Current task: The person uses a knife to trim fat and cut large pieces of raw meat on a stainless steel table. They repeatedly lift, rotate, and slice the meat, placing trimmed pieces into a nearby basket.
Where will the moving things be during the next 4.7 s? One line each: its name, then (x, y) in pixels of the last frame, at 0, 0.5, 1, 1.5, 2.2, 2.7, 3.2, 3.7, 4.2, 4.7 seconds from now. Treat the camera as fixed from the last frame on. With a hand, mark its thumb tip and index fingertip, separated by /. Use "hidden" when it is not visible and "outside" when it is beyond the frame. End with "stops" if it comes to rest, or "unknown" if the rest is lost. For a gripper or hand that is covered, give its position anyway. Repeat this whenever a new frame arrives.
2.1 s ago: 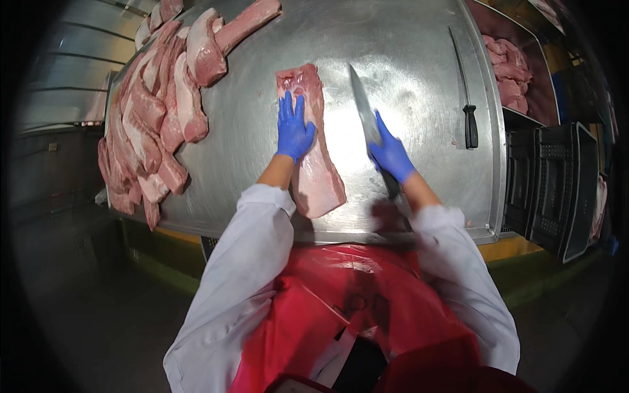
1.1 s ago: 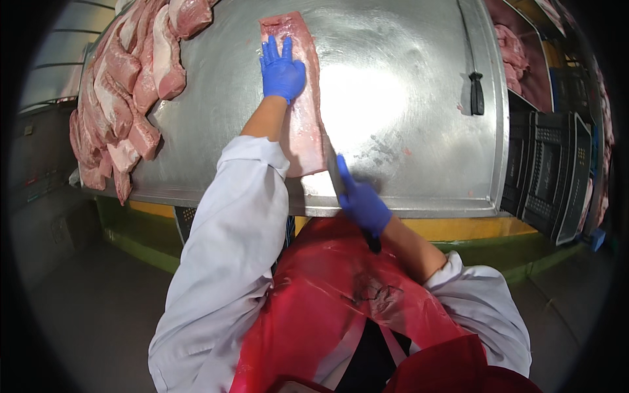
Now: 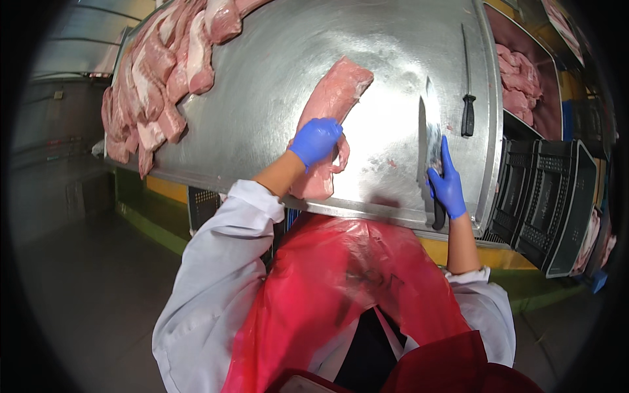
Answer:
large black-handled knife: (434, 155) (322, 182) (283, 210) (351, 54) (452, 156) (403, 145) (436, 124) (392, 93) (367, 92) (365, 134)
raw pork loin: (327, 123) (314, 127) (314, 127) (314, 127) (345, 126) (332, 107) (317, 115) (317, 107) (303, 118) (310, 123)
thin strip of pink meat: (341, 147) (262, 94) (155, 233) hidden hidden hidden hidden hidden hidden hidden
left hand: (333, 138)/(334, 128) (269, 88)/(275, 82) (133, 223)/(140, 203) (291, 188)/(273, 162) (309, 147)/(309, 141) (342, 120)/(318, 91) (384, 106)/(386, 99) (359, 87)/(352, 80) (371, 84)/(365, 79) (397, 96)/(385, 88)
right hand: (432, 170)/(445, 138) (315, 174)/(300, 151) (284, 215)/(263, 192) (345, 59)/(338, 31) (445, 167)/(460, 141) (391, 158)/(406, 134) (428, 129)/(448, 112) (388, 108)/(401, 79) (367, 112)/(372, 82) (365, 147)/(365, 135)

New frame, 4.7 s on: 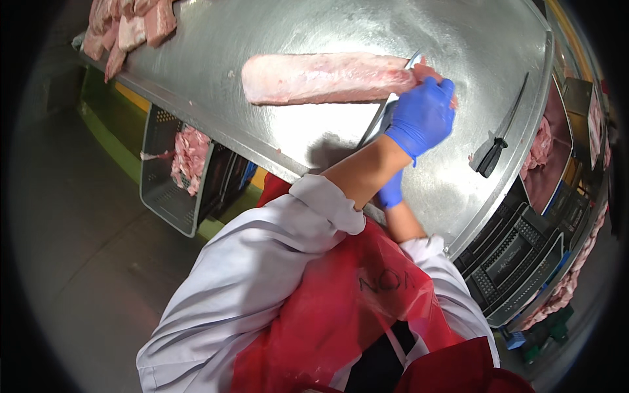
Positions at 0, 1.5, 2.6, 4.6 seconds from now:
large black-handled knife: (383, 118) (291, 120) (375, 222) (479, 189)
raw pork loin: (329, 79) (332, 64) (332, 64) (338, 51)
wide strip of fatty meat: (425, 75) (380, 71) (409, 151) hidden
left hand: (448, 104)/(440, 88) (510, 129)/(500, 101) (337, 142)/(353, 113) (412, 55)/(406, 50)
right hand: (378, 133)/(382, 119) (288, 117)/(310, 83) (381, 238)/(380, 203) (472, 190)/(497, 180)

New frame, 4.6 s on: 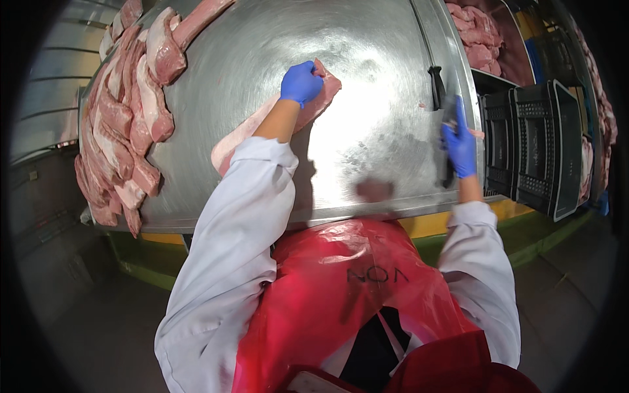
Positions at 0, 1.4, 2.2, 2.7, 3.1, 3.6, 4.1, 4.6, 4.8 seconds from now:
large black-handled knife: (451, 123) (316, 118) (307, 93) (304, 114) (297, 112) (285, 151) (266, 138) (253, 180) (239, 160)
raw pork loin: (273, 116) (284, 112) (272, 119) (269, 121) (269, 119) (259, 125) stops
long strip of white fat: hidden hidden hidden (289, 78) (286, 75) (281, 79) (287, 96) (278, 99) (273, 93)
left hand: (320, 76)/(314, 76) (304, 54)/(295, 58) (269, 91)/(272, 77) (289, 69)/(293, 63) (286, 63)/(285, 58) (285, 69)/(283, 63) (320, 91)/(307, 83) (292, 88)/(267, 84) (304, 89)/(268, 80)
right hand: (446, 128)/(459, 102) (311, 115)/(318, 87) (301, 88)/(307, 61) (299, 109)/(294, 81) (292, 110)/(287, 83) (289, 162)/(285, 131) (265, 146)/(265, 125) (249, 177)/(246, 153) (235, 164)/(233, 151)

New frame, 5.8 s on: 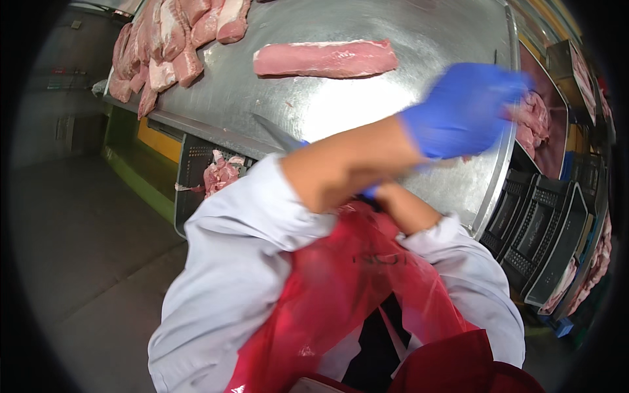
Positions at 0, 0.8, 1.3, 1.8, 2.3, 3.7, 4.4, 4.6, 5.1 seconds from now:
large black-handled knife: (300, 150) (401, 175) (405, 180) (523, 180) (422, 101) (305, 88) (275, 84) (267, 75) (286, 68)
long strip of white fat: (399, 80) (441, 156) (452, 166) (477, 177) stops
small pink meat offcut: hidden (323, 108) (197, 193) hidden hidden hidden hidden hidden hidden
thin strip of pink meat: hidden hidden hidden hidden hidden (331, 19) (226, 2) (188, 11) (130, 85)
left hand: (516, 126)/(513, 114) (313, 108)/(311, 102) (198, 193)/(184, 183) (365, 46)/(365, 34) (380, 51)/(376, 49) outside outside outside (61, 75)/(68, 62)
right hand: (327, 178)/(304, 149) (415, 193)/(399, 164) (423, 188)/(401, 173) (513, 199)/(529, 179) (412, 113)/(436, 96) (302, 92)/(321, 67) (273, 78)/(288, 56) (267, 81)/(277, 56) (283, 69)/(295, 46)

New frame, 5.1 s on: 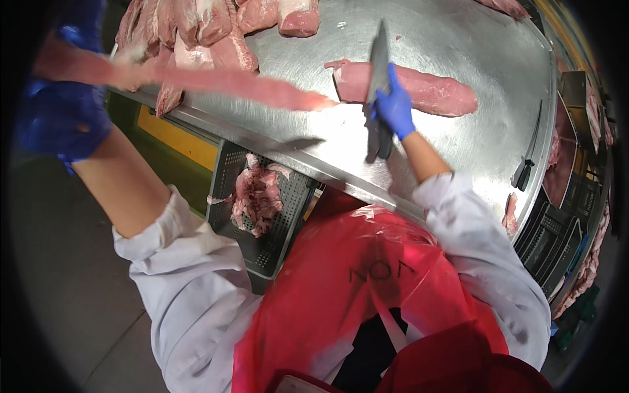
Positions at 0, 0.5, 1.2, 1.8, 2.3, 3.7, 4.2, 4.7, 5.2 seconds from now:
large black-handled knife: (379, 88) (411, 85) (353, 77) (365, 117) (407, 117) (496, 281) (493, 275) (501, 209) (483, 204)
raw pork loin: (298, 15) (298, 15) (298, 15) (298, 15) (298, 15) (298, 15) (298, 15) outside outside
small ragged meat scrap: (336, 65) (339, 62) (344, 72) (270, 159) hidden hidden hidden hidden hidden
right hand: (379, 91)/(391, 65) (410, 90)/(419, 64) (358, 85)/(343, 61) (376, 123)/(366, 94) (407, 140)/(418, 103) (483, 290)/(497, 287) (479, 284)/(491, 280) (492, 220)/(510, 207) (473, 216)/(492, 203)

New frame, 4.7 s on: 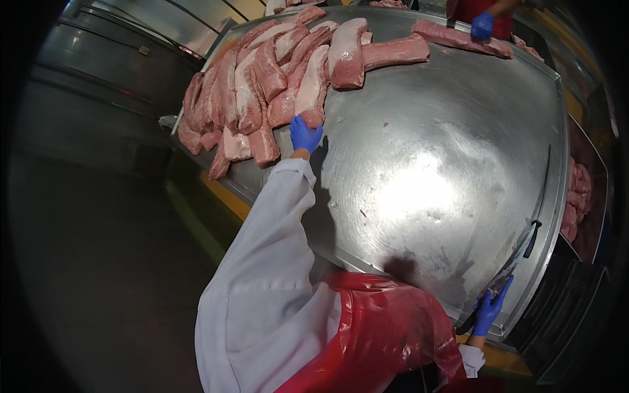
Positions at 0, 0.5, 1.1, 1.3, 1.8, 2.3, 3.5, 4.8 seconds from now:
large black-handled knife: (499, 280) (475, 277) (471, 242) (474, 186) (462, 196) (450, 220) (491, 305) (441, 231)
raw pork loin: (313, 86) (318, 92) (417, 197) (437, 195) (442, 186) (445, 183) (425, 204) (429, 210)
left hand: (322, 127)/(298, 113) (324, 122)/(309, 106) (427, 189)/(419, 160) (451, 177)/(455, 150) (460, 164)/(461, 135) (442, 192)/(443, 161) (451, 165)/(440, 142) (352, 135)/(356, 121)
right hand: (488, 292)/(511, 277) (462, 289)/(486, 275) (464, 256)/(484, 232) (471, 189)/(488, 170) (462, 193)/(475, 172) (451, 212)/(467, 190) (480, 320)/(504, 298) (444, 239)/(443, 208)

